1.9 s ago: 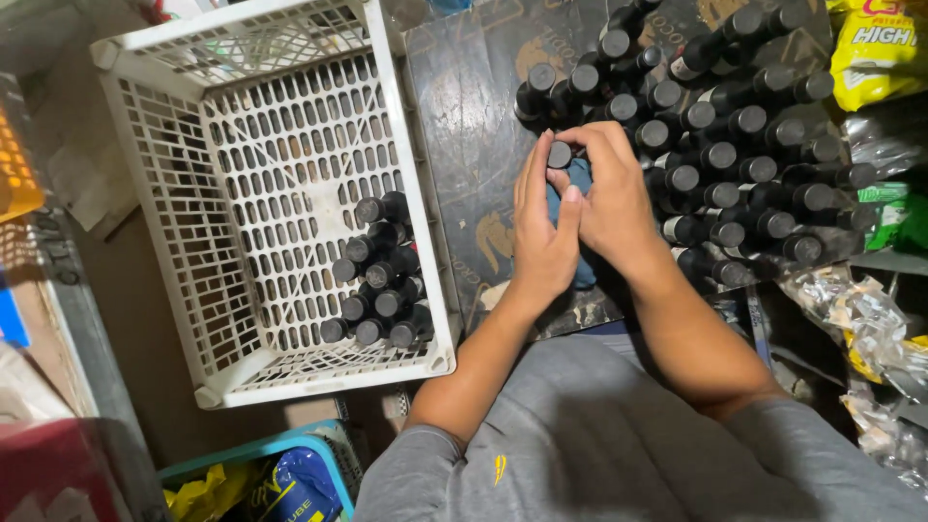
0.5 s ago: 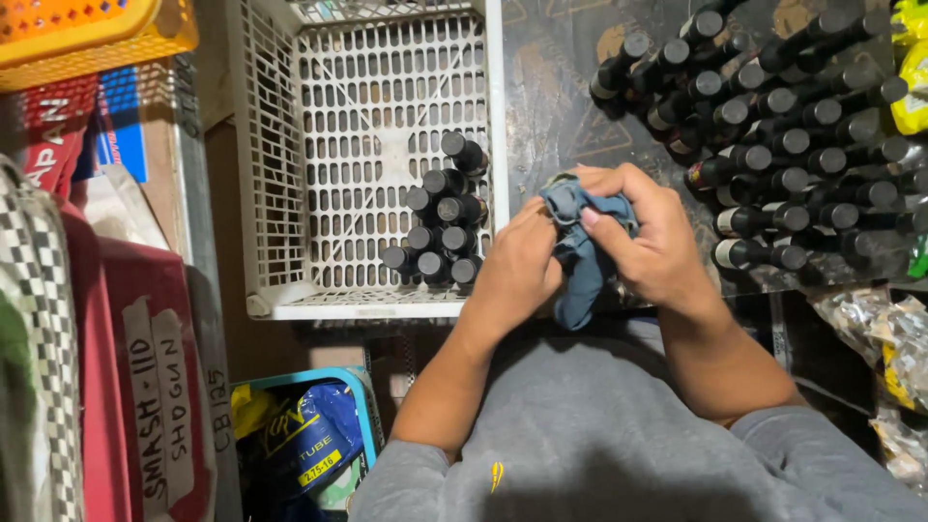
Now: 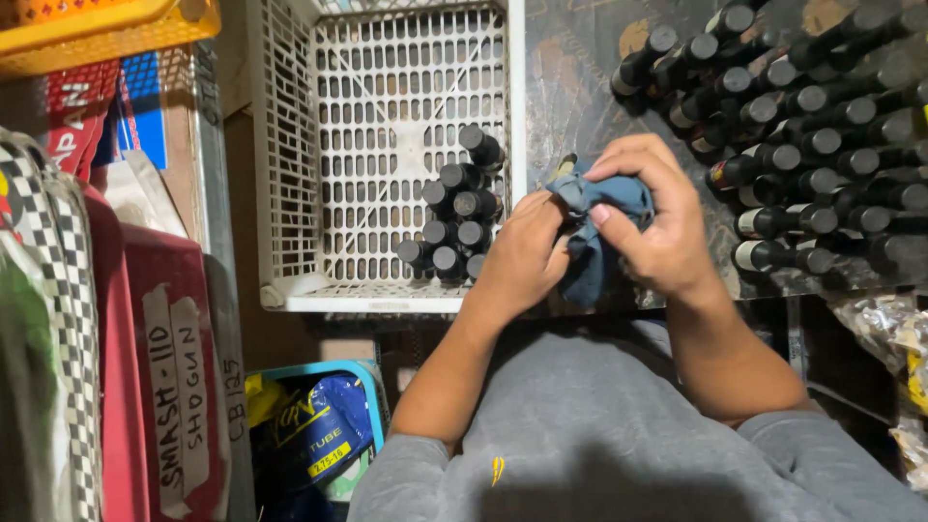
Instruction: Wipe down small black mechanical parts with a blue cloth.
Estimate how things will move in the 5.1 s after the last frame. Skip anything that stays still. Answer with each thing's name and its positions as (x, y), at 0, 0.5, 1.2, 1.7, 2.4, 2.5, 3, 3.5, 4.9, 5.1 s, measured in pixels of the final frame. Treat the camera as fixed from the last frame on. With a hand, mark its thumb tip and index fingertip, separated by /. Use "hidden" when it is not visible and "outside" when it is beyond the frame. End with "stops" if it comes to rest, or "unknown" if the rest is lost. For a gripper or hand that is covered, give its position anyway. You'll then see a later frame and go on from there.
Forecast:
blue cloth: (596, 225) (598, 237) (596, 238) (595, 238) (593, 241) (594, 238) (599, 242) (588, 240) (597, 250) (603, 247)
small black bottle with label: hidden hidden hidden hidden hidden hidden hidden (528, 206) (563, 218) (559, 219)
left hand: (566, 237)/(577, 204) (551, 228)/(574, 191) (556, 231)/(583, 205) (558, 231)/(581, 205) (551, 246)/(581, 200) (550, 243)/(579, 198) (569, 235)/(583, 212) (556, 231)/(564, 228) (577, 209)/(588, 178) (572, 207)/(585, 177)
right hand: (588, 209)/(591, 177) (591, 216)/(584, 194) (595, 222)/(592, 199) (599, 212)/(601, 197) (588, 217)/(600, 204) (584, 213)/(597, 200) (595, 211)/(608, 200) (571, 212)/(596, 194) (579, 192)/(579, 186) (571, 230)/(575, 193)

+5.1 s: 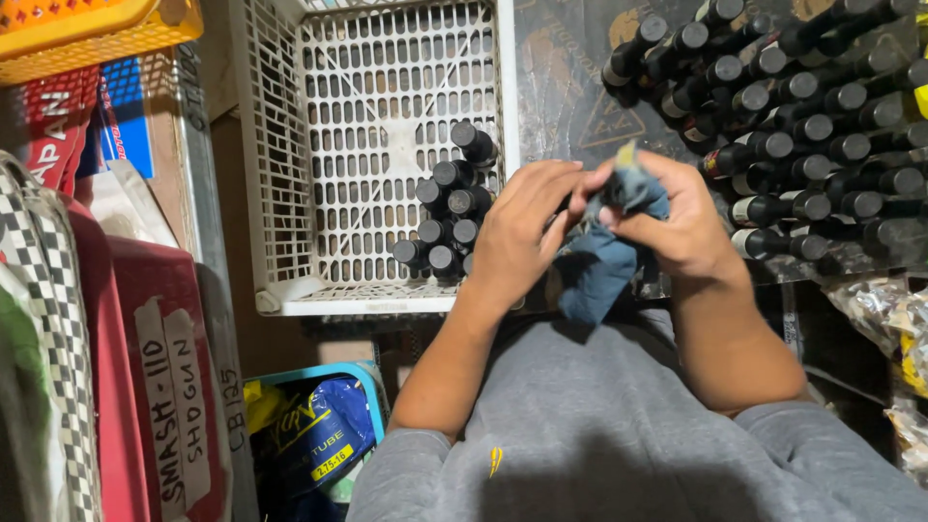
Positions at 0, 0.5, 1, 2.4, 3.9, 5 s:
blue cloth: (609, 242) (607, 239) (605, 230) (584, 238) (602, 258) (620, 241)
small black bottle with label: (563, 215) (562, 209) (566, 202) hidden (561, 249) (580, 232)
left hand: (575, 202)/(588, 171) (577, 201)/(582, 167) (572, 206)/(587, 160) (556, 205)/(585, 191) (587, 261)/(588, 232) (598, 232)/(595, 233)
right hand: (576, 226)/(579, 188) (594, 204)/(601, 167) (603, 206)/(609, 168) (570, 228)/(574, 199) (589, 237)/(584, 222) (604, 222)/(601, 213)

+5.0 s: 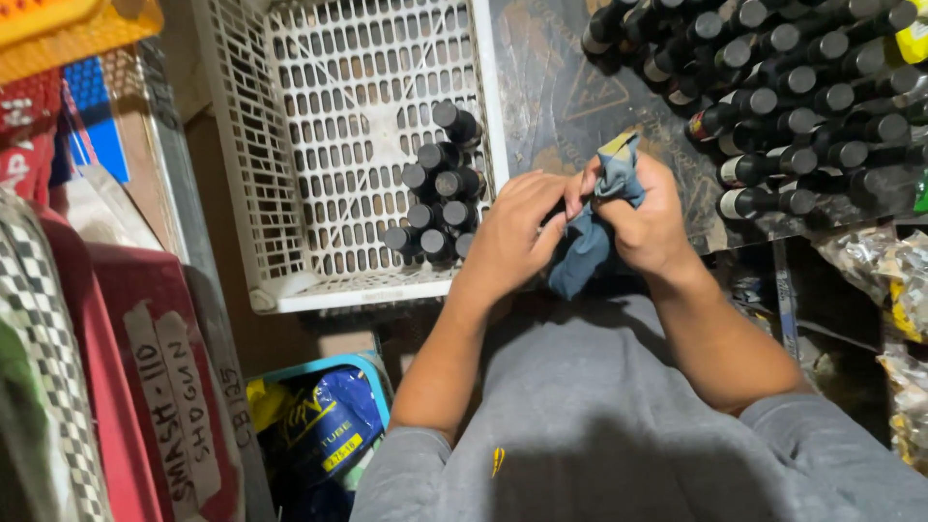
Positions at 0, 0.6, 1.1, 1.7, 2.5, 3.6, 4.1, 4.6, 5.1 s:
blue cloth: (596, 218) (617, 203) (650, 205) (665, 197) (653, 194) (625, 155) (615, 128) (654, 89) (647, 87)
small black bottle with label: (555, 212) (572, 213) (600, 212) (612, 208) (603, 208) hidden hidden hidden hidden
left hand: (572, 210)/(571, 211) (593, 214)/(588, 185) (623, 219)/(620, 183) (637, 213)/(636, 182) (625, 215)/(626, 176) (591, 174)/(594, 150) (570, 143)/(578, 118) (598, 126)/(608, 86) (593, 106)/(599, 78)
right hand: (578, 199)/(574, 190) (599, 200)/(596, 179) (632, 195)/(637, 188) (649, 193)/(650, 183) (633, 197)/(626, 182) (603, 178)/(593, 148) (587, 134)/(587, 103) (626, 81)/(638, 54) (617, 90)/(631, 64)

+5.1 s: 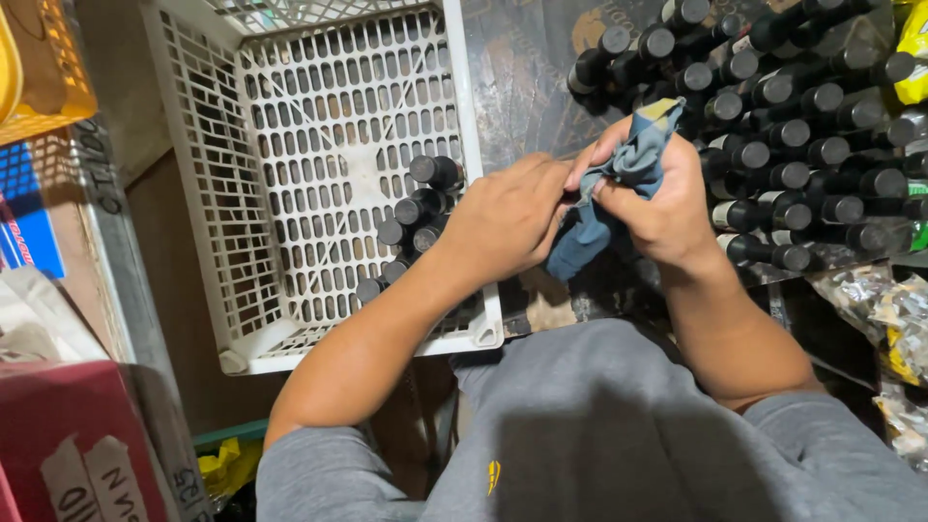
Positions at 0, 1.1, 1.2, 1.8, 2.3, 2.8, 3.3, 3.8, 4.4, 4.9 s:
blue cloth: (612, 188) (621, 173) (645, 170) (612, 159) (661, 137) (580, 133) (582, 116) (571, 120) (547, 117) (561, 156)
small black bottle with label: hidden (565, 171) (564, 179) (553, 171) (598, 149) (606, 133) (613, 134) (615, 133) (571, 174) (575, 147)
left hand: (562, 200)/(567, 174) (560, 189)/(552, 153) (551, 189)/(561, 152) (535, 127)/(571, 122) (597, 198)/(566, 128) (585, 188)/(571, 135) (587, 192)/(572, 136) (568, 179)/(564, 143) (534, 214)/(534, 150) (557, 201)/(552, 143)
right hand: (584, 190)/(597, 166) (622, 161)/(637, 100) (668, 132)/(684, 65) (619, 153)/(616, 112) (622, 136)/(602, 115) (613, 134)/(581, 108) (738, 138)/(620, 72) (738, 138)/(599, 71) (549, 187)/(566, 152) (575, 168)/(553, 102)

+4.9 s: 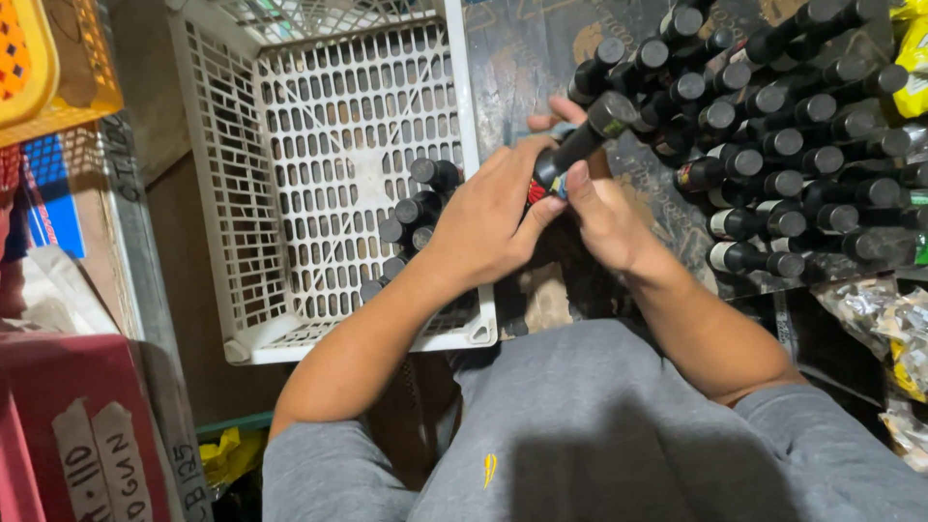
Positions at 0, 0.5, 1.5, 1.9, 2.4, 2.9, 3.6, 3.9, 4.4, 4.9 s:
blue cloth: (563, 157) (547, 208) (582, 86) (571, 101) (577, 95) (543, 176) (589, 181) (576, 184) (593, 152) (594, 130)
small black bottle with label: (577, 148) (591, 163) (630, 142) (599, 137) (609, 130) (598, 133) (609, 112) (548, 133) (541, 119) (556, 146)
left hand: (559, 202)/(554, 144) (563, 197)/(556, 104) (580, 180)/(588, 117) (592, 194)/(564, 130) (585, 168)/(592, 114) (579, 182)/(579, 103) (587, 179)/(596, 102) (567, 155)/(556, 108) (545, 131)/(544, 91) (575, 160)/(565, 115)
right hand: (576, 169)/(556, 104) (549, 198)/(555, 142) (573, 181)/(593, 100) (606, 142)/(609, 138) (601, 153)/(602, 67) (580, 154)/(579, 145) (586, 167)/(575, 136) (539, 183)/(552, 122) (697, 115)/(577, 79) (594, 131)/(600, 123)

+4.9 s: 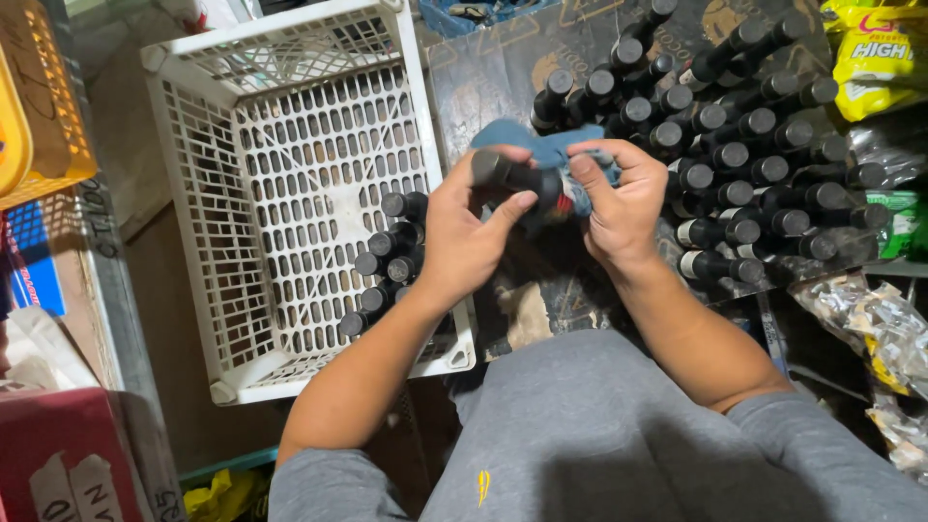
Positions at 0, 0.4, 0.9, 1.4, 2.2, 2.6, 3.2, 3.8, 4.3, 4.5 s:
blue cloth: (558, 160) (539, 221) (524, 176) (396, 325) (377, 384) (431, 328) (420, 352) (583, 259) (679, 222) (681, 220)
small black bottle with label: (522, 178) (513, 175) (529, 208) (368, 341) (325, 391) (372, 377) (364, 390) (362, 355) stops
left hand: (541, 191)/(527, 150) (526, 187)/(518, 146) (535, 242)/(535, 202) (358, 390)/(319, 367) (317, 428)/(276, 413) (361, 413)/(330, 384) (353, 416)/(327, 384) (559, 299)/(563, 272) (680, 252)/(668, 229) (685, 259)/(677, 238)
right hand: (558, 161)/(564, 153) (539, 185)/(533, 152) (554, 205)/(537, 208) (375, 380)/(342, 354) (291, 448)/(277, 425) (350, 408)/(340, 389) (342, 421)/(328, 411) (598, 293)/(607, 231) (684, 248)/(684, 203) (679, 240)/(702, 183)

